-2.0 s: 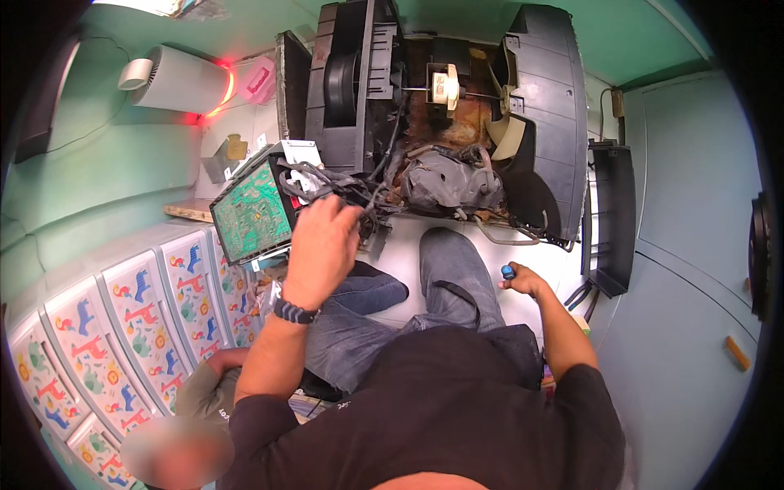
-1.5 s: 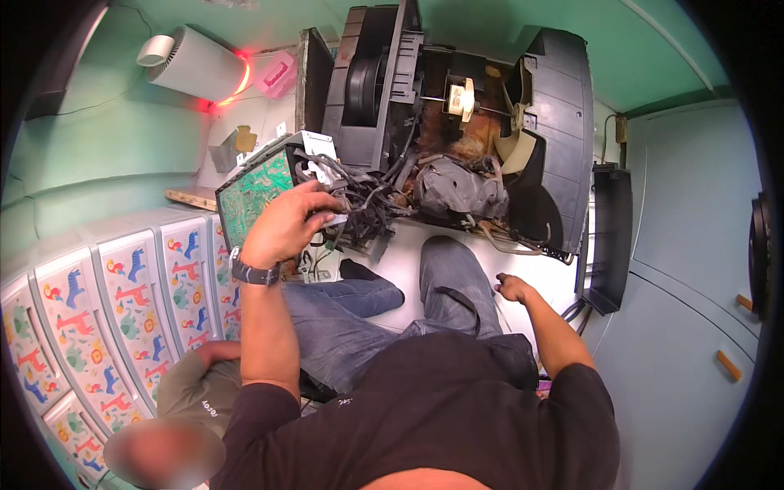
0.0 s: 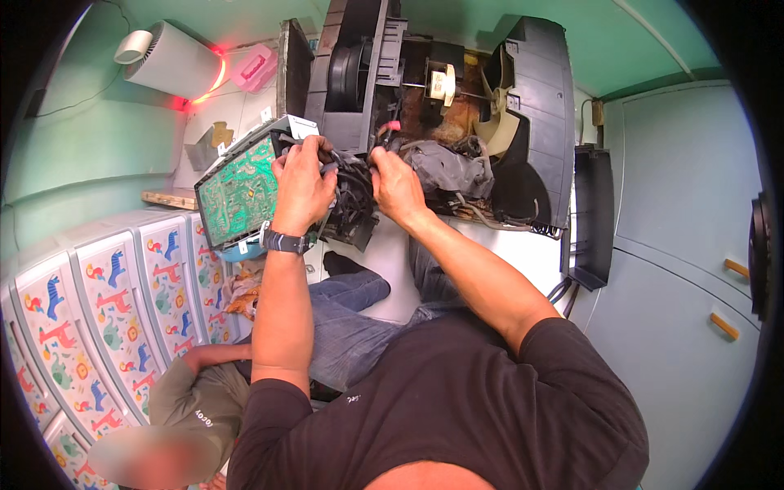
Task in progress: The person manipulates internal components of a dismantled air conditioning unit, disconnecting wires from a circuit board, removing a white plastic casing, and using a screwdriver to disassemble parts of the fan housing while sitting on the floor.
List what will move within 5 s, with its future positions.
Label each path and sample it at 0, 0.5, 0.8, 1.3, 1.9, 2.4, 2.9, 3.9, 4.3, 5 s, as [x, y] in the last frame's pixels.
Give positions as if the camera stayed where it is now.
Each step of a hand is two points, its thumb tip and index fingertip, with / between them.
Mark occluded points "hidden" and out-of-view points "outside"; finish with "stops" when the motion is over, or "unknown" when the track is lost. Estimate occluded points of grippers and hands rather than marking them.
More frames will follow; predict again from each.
bundle of black wires: [350, 175] [352, 172] [348, 170] [346, 167] [350, 170] [348, 173] [338, 179] [313, 187] [323, 193] [337, 193]
left hand: [331, 172]/[324, 147] [340, 165]/[337, 154] [335, 175]/[330, 168] [362, 186]/[350, 183] [360, 200]/[346, 192] [376, 205]/[366, 197] [232, 181]/[215, 178] [238, 231]/[256, 218] [250, 221]/[263, 209] [254, 217]/[253, 217]
right hand: [374, 173]/[376, 160] [360, 188]/[367, 179] [357, 186]/[357, 185] [364, 181]/[360, 176] [371, 169]/[376, 157] [369, 174]/[379, 176] [374, 190]/[371, 182] [310, 171]/[306, 162] [304, 163]/[300, 157] [312, 165]/[307, 152]

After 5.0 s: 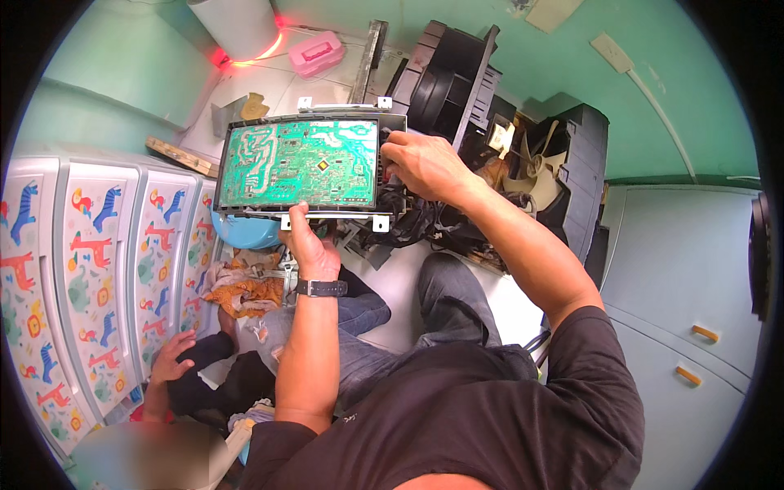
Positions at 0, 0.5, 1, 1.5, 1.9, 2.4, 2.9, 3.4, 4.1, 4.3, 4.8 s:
bundle of black wires: [409, 208] [408, 208] [411, 209] [412, 208] [413, 208] [412, 208] [413, 209] [414, 209] [416, 189] [414, 186] [404, 174]
left hand: [302, 204]/[291, 205] [300, 204]/[298, 198] [296, 201]/[298, 195] [304, 201]/[298, 194] [298, 197]/[302, 192] [298, 196]/[301, 192] [300, 195]/[303, 191] [300, 194]/[302, 192] [301, 193]/[304, 187] [297, 191]/[302, 184] [297, 192]/[298, 187]
right hand: [392, 172]/[391, 158] [392, 171]/[391, 157] [393, 172]/[394, 158] [395, 171]/[392, 159] [393, 172]/[391, 158] [393, 169]/[392, 158] [390, 164]/[388, 156] [388, 161]/[390, 158] [450, 203]/[453, 185] [436, 213]/[447, 178] [406, 178]/[418, 146]

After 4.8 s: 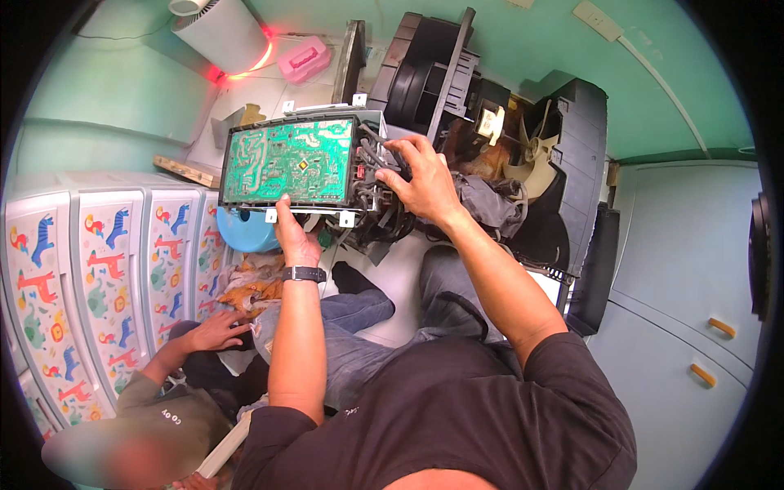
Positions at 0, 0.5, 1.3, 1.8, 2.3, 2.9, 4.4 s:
bundle of black wires: [385, 171] [380, 183] [370, 178] [370, 173] [395, 180] [399, 181] [404, 169]
left hand: [284, 197]/[289, 192] [285, 198]/[290, 191] [279, 196]/[288, 192] [281, 197]/[286, 195] [291, 188]/[310, 187] [298, 200]/[327, 198] [367, 217]/[361, 179]
right hand: [380, 176]/[391, 143] [385, 178]/[376, 153] [383, 188]/[380, 157] [383, 200]/[381, 157] [433, 185]/[433, 168] [431, 258]/[438, 242] [397, 222]/[409, 222]

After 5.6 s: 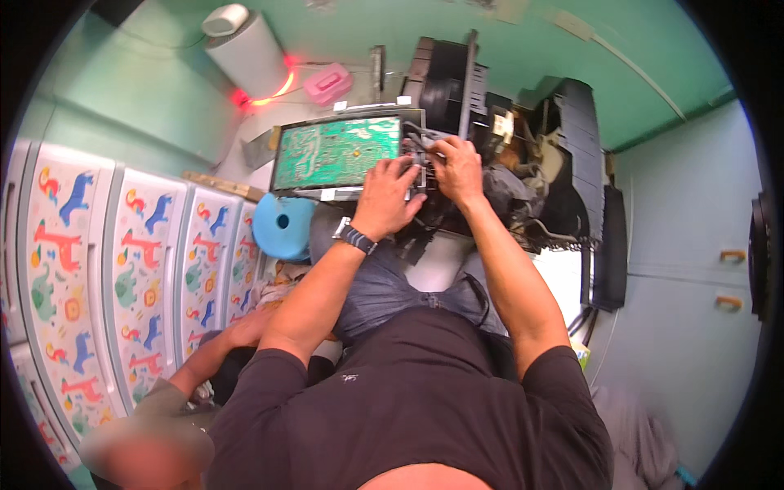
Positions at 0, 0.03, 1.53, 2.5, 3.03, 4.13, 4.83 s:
orange and white rag: hidden hidden [286, 307] [268, 300] [299, 308] [283, 327] [283, 327]
left hand: [420, 198]/[417, 168] [418, 199]/[416, 169] [314, 304]/[312, 306] [319, 297]/[314, 297] [271, 243]/[289, 254] [306, 281]/[306, 280] [329, 289]/[328, 298]
right hand: [430, 157]/[430, 150] [429, 157]/[429, 151] [439, 183]/[442, 157] [530, 347]/[532, 349] [538, 293]/[540, 289] [538, 273]/[539, 268] [367, 214]/[343, 147]

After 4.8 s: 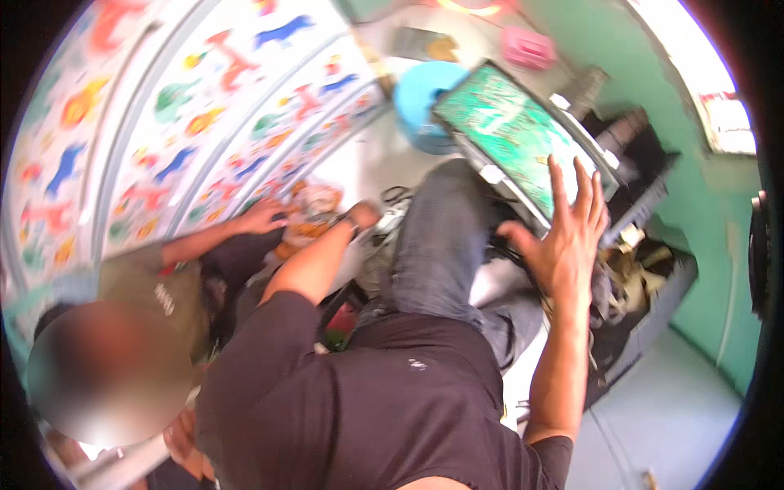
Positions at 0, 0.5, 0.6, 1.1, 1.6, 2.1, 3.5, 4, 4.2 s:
metal control box with green circuit board: [517, 137] [522, 129] [509, 128] [510, 137] [513, 138] [501, 131] [514, 138] stops
white rectangular cover: hidden hidden hidden hidden hidden hidden [172, 253] [269, 164] [287, 158]
bundle of black wires: [585, 237] [585, 237] [585, 237] [585, 237] [585, 237] [578, 223] [578, 207] [581, 215] [561, 245]
left hand: [375, 218]/[367, 223] [368, 226]/[363, 224] [367, 227]/[364, 227] [409, 85]/[427, 97] [424, 86]/[438, 96] [413, 80]/[423, 86] [391, 140]/[392, 135] [289, 146]/[282, 99] [307, 144]/[319, 99]
right hand: [510, 231]/[556, 161] [502, 206]/[537, 141] [501, 212]/[537, 143] [520, 238]/[555, 197] [522, 246]/[559, 213] [565, 261]/[590, 244] [555, 249]/[580, 226] [553, 248]/[578, 225] [536, 256]/[562, 232]

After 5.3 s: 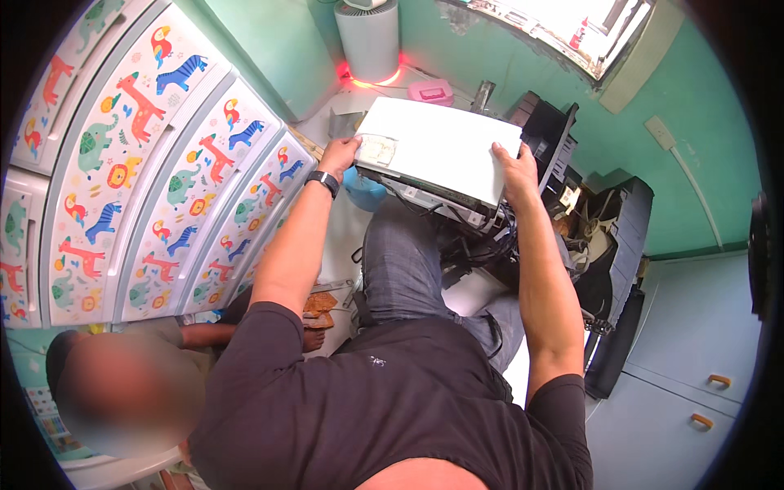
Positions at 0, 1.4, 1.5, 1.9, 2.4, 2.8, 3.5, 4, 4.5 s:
metal control box with green circuit board: [435, 200] [430, 208] [430, 207] [427, 204] [433, 208] [419, 209] [420, 210] [425, 209] [420, 201]
white rectangular cover: [437, 147] [434, 165] [435, 164] [434, 164] [427, 163] [409, 162] [388, 156] [388, 152] [378, 146]
bundle of black wires: [502, 230] [502, 230] [502, 230] [502, 230] [502, 230] [498, 217] [491, 208] [492, 205] [495, 197]
left hand: [361, 138]/[364, 142] [366, 147]/[366, 153] [369, 142]/[372, 151] [381, 138]/[382, 145] [380, 142]/[378, 147] [374, 141]/[373, 147] [364, 138]/[363, 144] stops
right hand: [494, 146]/[503, 143] [490, 180]/[508, 169] [491, 179]/[507, 168] [491, 184]/[514, 169] [495, 171]/[503, 172] [508, 196]/[511, 190] [504, 198]/[506, 196] [507, 192]/[510, 190] [503, 196]/[505, 187]

